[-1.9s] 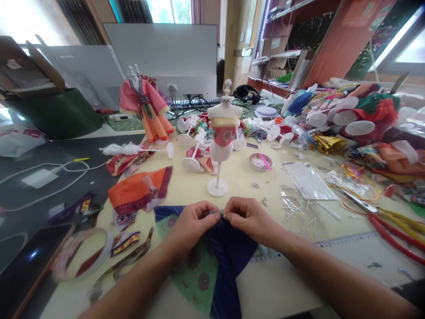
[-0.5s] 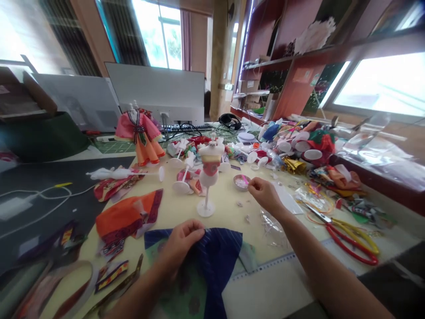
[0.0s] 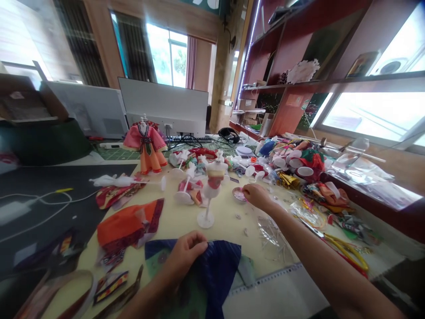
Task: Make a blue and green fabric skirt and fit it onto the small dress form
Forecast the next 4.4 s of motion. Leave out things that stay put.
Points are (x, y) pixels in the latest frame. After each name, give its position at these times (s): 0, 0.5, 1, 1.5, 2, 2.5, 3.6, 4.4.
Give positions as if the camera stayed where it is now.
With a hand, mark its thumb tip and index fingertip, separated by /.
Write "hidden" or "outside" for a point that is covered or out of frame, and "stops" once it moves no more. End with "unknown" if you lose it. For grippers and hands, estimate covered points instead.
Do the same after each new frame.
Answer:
blue and green fabric skirt: (206, 273) (211, 274) (210, 284) (215, 290) (211, 300) (206, 305) outside outside
left hand: (213, 241)/(208, 247) (213, 263)/(214, 263) (209, 269)/(213, 266) (196, 285)/(209, 285) (186, 301)/(198, 308) (164, 312)/outside (188, 309)/outside (169, 271)/(173, 275)
right hand: (240, 191)/(240, 189) (211, 209)/(209, 207) (208, 215)/(211, 217) (215, 220)/(220, 224) (224, 243)/(226, 240) (218, 266)/(214, 269) (217, 269)/(217, 273) (218, 248)/(218, 251)

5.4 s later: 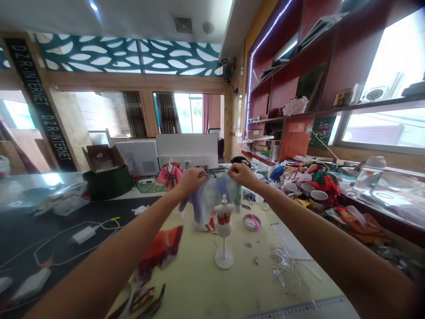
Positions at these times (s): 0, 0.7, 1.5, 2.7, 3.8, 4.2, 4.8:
blue and green fabric skirt: (212, 195) (215, 232) (220, 245) (222, 251) (218, 251) stops
small white dress form with red bodice: (224, 224) (224, 224) (224, 224) (224, 224) (217, 227) stops
left hand: (209, 175)/(208, 171) (211, 208)/(210, 209) (216, 211)/(214, 216) (215, 226)/(218, 223) (213, 227)/(217, 226) (215, 225)/(210, 223) (216, 221)/(217, 215)
right hand: (225, 171)/(227, 170) (232, 210)/(231, 212) (235, 211)/(236, 216) (225, 218)/(225, 221) (222, 221)/(221, 222) (222, 222)/(221, 224) (227, 221)/(226, 223)

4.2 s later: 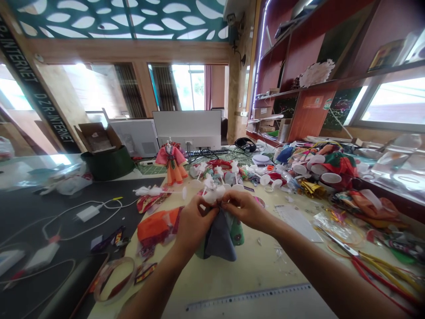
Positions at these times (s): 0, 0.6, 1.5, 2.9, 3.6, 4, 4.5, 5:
blue and green fabric skirt: (220, 235) (220, 232) (207, 237) (220, 240) (222, 247) (224, 245) (223, 247) (221, 260)
small white dress form with red bodice: (216, 211) (218, 209) (214, 218) (228, 216) (228, 223) (229, 223) (229, 221) (231, 226)
left hand: (216, 208)/(211, 206) (217, 204)/(218, 198) (216, 208)/(218, 208) (218, 210)/(222, 199) (221, 222)/(227, 208) (223, 221)/(228, 206) (225, 221)/(227, 201) (229, 226)/(232, 205)
right hand: (224, 205)/(223, 207) (229, 204)/(228, 206) (235, 218)/(227, 221) (236, 218)/(236, 224) (237, 220)/(238, 221) (236, 215)/(236, 219) (241, 220)/(237, 222) (235, 227)/(231, 226)

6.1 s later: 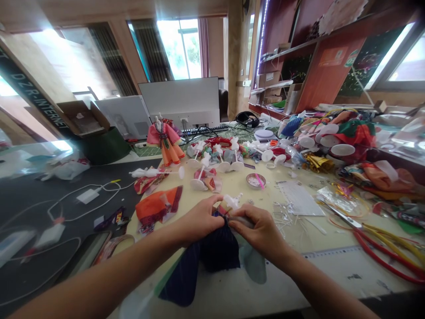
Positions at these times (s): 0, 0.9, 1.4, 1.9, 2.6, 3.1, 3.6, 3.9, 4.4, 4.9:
blue and green fabric skirt: (214, 253) (217, 250) (225, 225) (221, 234) (222, 248) (230, 227) (218, 229) (201, 236) (195, 234) (197, 228)
small white dress form with red bodice: (221, 220) (222, 218) (217, 204) (221, 210) (225, 219) (226, 203) (214, 206) (195, 208) (185, 212) (189, 209)
left hand: (224, 223)/(229, 199) (231, 220)/(235, 198) (229, 202)/(229, 179) (230, 209)/(228, 182) (234, 221)/(236, 197) (233, 206)/(237, 182) (216, 206)/(219, 191) (197, 210)/(199, 197) (184, 216)/(189, 198) (186, 213)/(191, 196)
right hand: (232, 221)/(231, 222) (233, 220)/(232, 218) (243, 199)/(243, 197) (242, 206)/(243, 211) (241, 217)/(236, 219) (256, 195)/(255, 199) (234, 194)/(231, 193) (200, 203)/(194, 186) (205, 201)/(207, 206) (205, 186)/(205, 192)

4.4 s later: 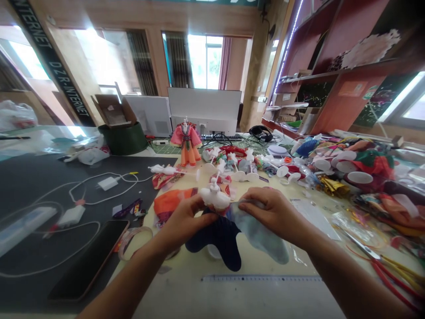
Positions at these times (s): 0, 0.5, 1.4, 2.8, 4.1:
blue and green fabric skirt: (229, 235) (232, 229) (233, 238) (239, 224) (233, 246)
small white dress form with red bodice: (215, 213) (219, 211) (221, 210) (223, 214) (229, 215)
left hand: (221, 215)/(222, 200) (223, 213)/(223, 198) (217, 216)/(212, 213) (208, 198)/(208, 199) (227, 213)/(224, 216)
right hand: (240, 205)/(240, 210) (241, 191)/(239, 196) (230, 200)/(226, 192) (247, 190)/(240, 182) (243, 200)/(244, 200)

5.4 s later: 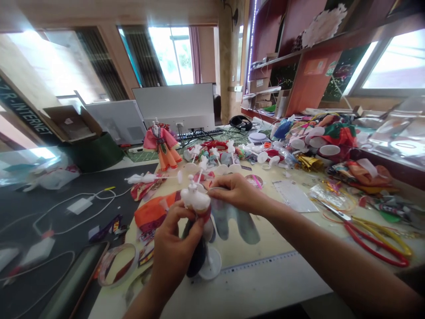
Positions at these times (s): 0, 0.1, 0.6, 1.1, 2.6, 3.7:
blue and green fabric skirt: (219, 223) (220, 223) (218, 247) (221, 250) (218, 237) (226, 233)
small white dress form with red bodice: (201, 218) (200, 217) (202, 216) (205, 213) (207, 208) (208, 205)
left hand: (201, 218)/(194, 224) (201, 217)/(194, 222) (204, 215)/(199, 220) (209, 219)/(205, 216) (205, 203)/(196, 187) (208, 199)/(201, 182)
right hand: (210, 193)/(215, 200) (210, 193)/(214, 199) (216, 214)/(214, 219) (220, 216)/(215, 216) (224, 213)/(212, 211) (224, 205)/(219, 196)

